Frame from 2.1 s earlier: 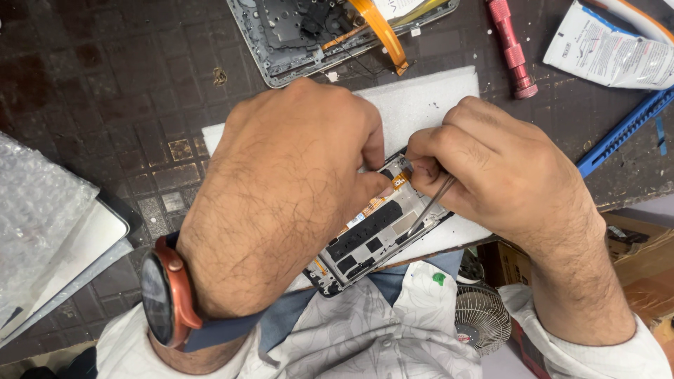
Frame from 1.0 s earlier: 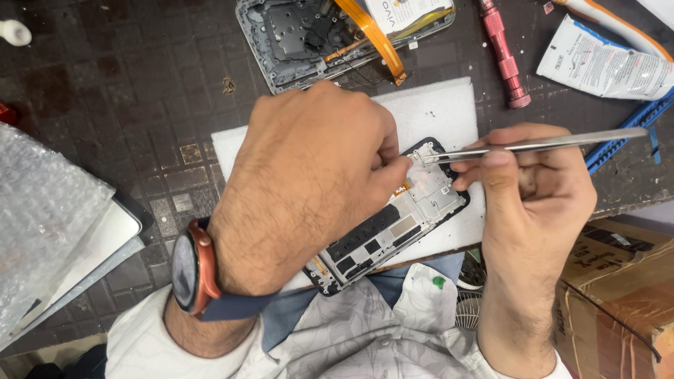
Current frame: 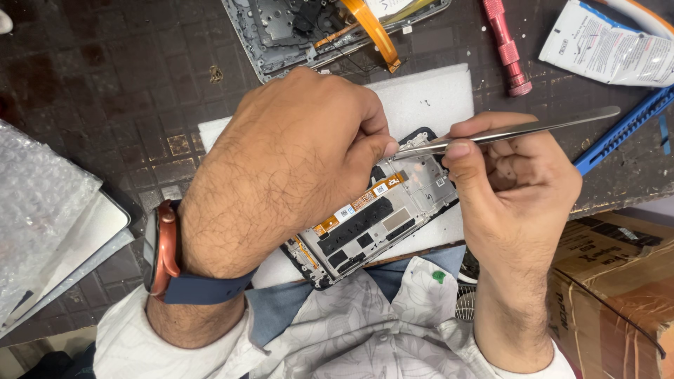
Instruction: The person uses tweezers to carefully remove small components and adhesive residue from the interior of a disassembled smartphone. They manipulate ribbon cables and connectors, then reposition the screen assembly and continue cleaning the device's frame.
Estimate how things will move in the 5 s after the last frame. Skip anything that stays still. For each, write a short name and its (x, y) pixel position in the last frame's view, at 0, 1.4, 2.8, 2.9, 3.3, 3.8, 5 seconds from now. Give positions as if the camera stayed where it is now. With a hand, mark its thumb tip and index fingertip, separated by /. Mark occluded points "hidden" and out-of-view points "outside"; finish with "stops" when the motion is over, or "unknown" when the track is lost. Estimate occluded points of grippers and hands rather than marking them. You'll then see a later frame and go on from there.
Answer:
smartphone screen assembly: (371, 206) (369, 209) (414, 222) (404, 217) (390, 217) (378, 217) (385, 211)
metal tweezers: (505, 133) (551, 128) (645, 168) (649, 187) (640, 251) (607, 252) (554, 215)
left hand: (386, 138)/(373, 147) (397, 161)/(368, 152) (388, 228)/(363, 189) (379, 248)/(360, 192) (360, 225)/(354, 207) (361, 224)/(351, 206) (357, 218)/(347, 199)
right hand: (458, 138)/(466, 135) (528, 129)/(509, 140) (617, 168)/(610, 157) (614, 186)/(611, 172) (605, 250)/(595, 224) (540, 248)/(540, 222) (503, 231)/(505, 215)

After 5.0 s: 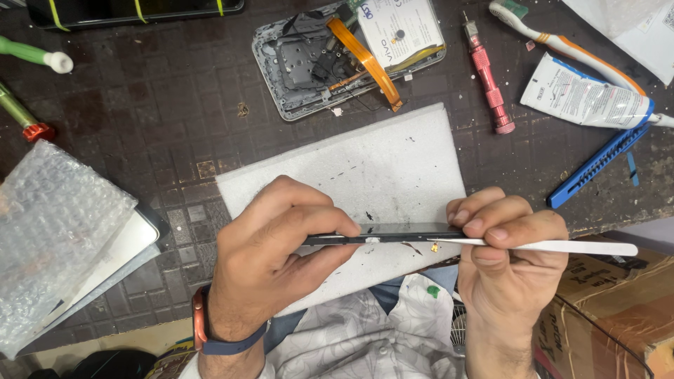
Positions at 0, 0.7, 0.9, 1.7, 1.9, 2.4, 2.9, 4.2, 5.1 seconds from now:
metal tweezers: (532, 245) (529, 243) (527, 228) (542, 250) (533, 248) (518, 251) (520, 250) (515, 253) (515, 256)
right hand: (487, 258)/(490, 243) (479, 259)/(487, 241) (482, 249)/(484, 234) (482, 256)/(504, 241) (474, 258)/(495, 248) (456, 263)/(480, 248) (453, 267)/(474, 250) (444, 269)/(464, 256) (444, 262)/(462, 240)

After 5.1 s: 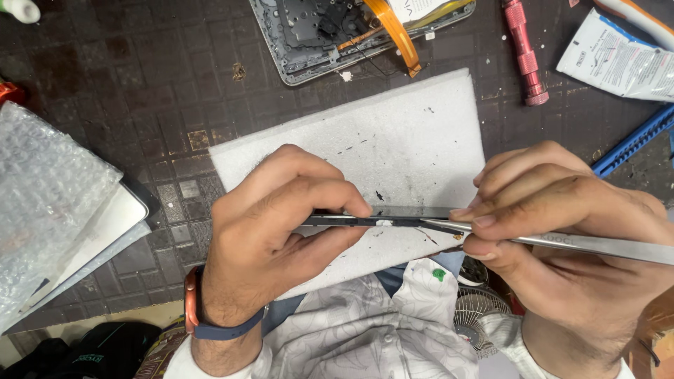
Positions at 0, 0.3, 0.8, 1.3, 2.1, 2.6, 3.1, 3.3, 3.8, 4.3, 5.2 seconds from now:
metal tweezers: (553, 241) (552, 246) (522, 302) (489, 280) (462, 251) (460, 261) (457, 284) (454, 299) (467, 312) (463, 313) hidden
thin black flex cable: (434, 225) (432, 225) (428, 223) (429, 221) (431, 228) (433, 227) (421, 225) (421, 224) (422, 226) (419, 230) hidden
right hand: (466, 245)/(490, 221) (472, 241)/(496, 220) (447, 244)/(478, 216) (443, 225)/(473, 217) (456, 242)/(465, 222) (465, 241)/(471, 218) (431, 238)/(447, 223) (417, 235)/(441, 216) (418, 223)/(434, 225) (425, 224)/(431, 229) (448, 184)/(456, 186)

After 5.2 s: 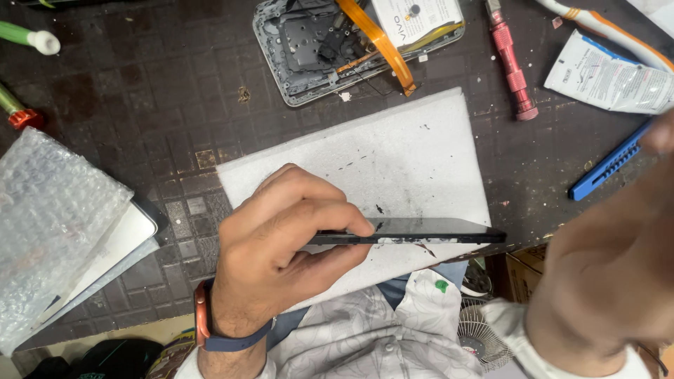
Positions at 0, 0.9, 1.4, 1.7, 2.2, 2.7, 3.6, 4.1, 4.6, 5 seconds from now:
smartphone screen assembly: (400, 234) (403, 232) (390, 271) (376, 299) (393, 226) (389, 207) (379, 187) (326, 161) (313, 224) (328, 223)
metal tweezers: hidden (455, 2) outside outside outside outside outside outside hidden hidden
white foam pad: (358, 194) (358, 194) (358, 194) (358, 194) (358, 194) (358, 194) (358, 194) (358, 194) (358, 194) (424, 193)
left hand: (368, 236)/(359, 222) (371, 235)/(361, 216) (356, 266)/(348, 248) (343, 279)/(317, 255) (334, 228)/(306, 175) (316, 220)/(310, 161) (318, 213)/(304, 152) (249, 255)/(317, 204) (352, 283)/(372, 197) (338, 236)/(397, 182)
right hand: (446, 200)/(454, 202) outside outside outside outside outside outside outside outside outside

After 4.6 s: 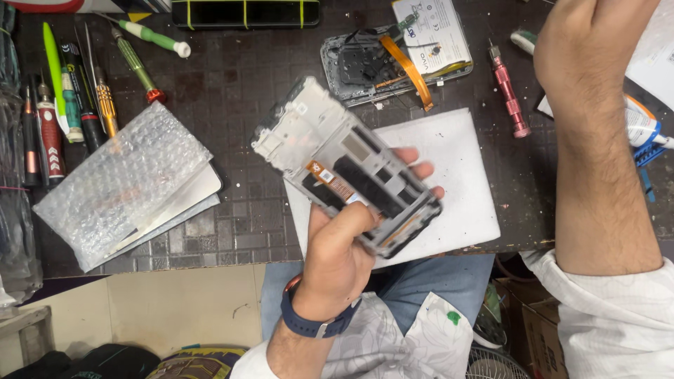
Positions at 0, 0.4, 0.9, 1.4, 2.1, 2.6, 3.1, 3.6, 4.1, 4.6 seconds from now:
smartphone screen assembly: (345, 166) (357, 167) (380, 140) (385, 132) (378, 130) (376, 130) (370, 132) (372, 133) (366, 130) (366, 130)
metal tweezers: hidden hidden hidden hidden (517, 249) (500, 253) (465, 266) (480, 262) (478, 248) (472, 251)
white foam pad: (437, 179) (432, 181) (443, 179) (448, 169) stops
left hand: (371, 215)/(390, 151) (364, 164)/(409, 147) (357, 113)/(431, 129) (368, 109)/(430, 126) (380, 114)/(423, 121) (385, 121)/(421, 123) (374, 120)/(418, 122) (376, 126)/(418, 123) (366, 121)/(415, 120) (361, 119)/(411, 118)
right hand: outside/(582, 15) (613, 4)/(598, 26) unknown

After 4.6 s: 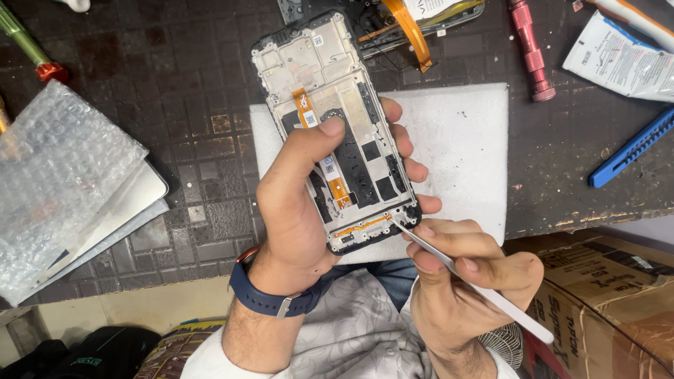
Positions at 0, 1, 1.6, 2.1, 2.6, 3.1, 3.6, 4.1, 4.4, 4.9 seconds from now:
metal tweezers: (472, 280) (463, 282) (482, 279) (486, 252) (567, 305) (443, 252) (433, 235) (434, 224) (443, 225) (446, 240)
narrow orange flex strip: (364, 225) (364, 225) (364, 225) (364, 225) (364, 225) hidden hidden hidden hidden (399, 243)
left hand: (327, 126)/(398, 112) (318, 123)/(395, 112) (329, 138)/(397, 114) (339, 143)/(394, 117) (351, 150)/(400, 115) (381, 175)/(404, 132) (387, 181)/(406, 134) (391, 179)/(407, 134) (389, 176)/(406, 137) (386, 173)/(403, 135)
right hand: (424, 249)/(477, 261) (413, 248)/(468, 264) (428, 238)/(462, 252) (432, 236)/(461, 245) (480, 250)/(485, 241) (404, 228)/(421, 215) (401, 225)/(423, 218) (400, 226)/(420, 218) (407, 235)/(421, 232) (411, 255)/(419, 250)

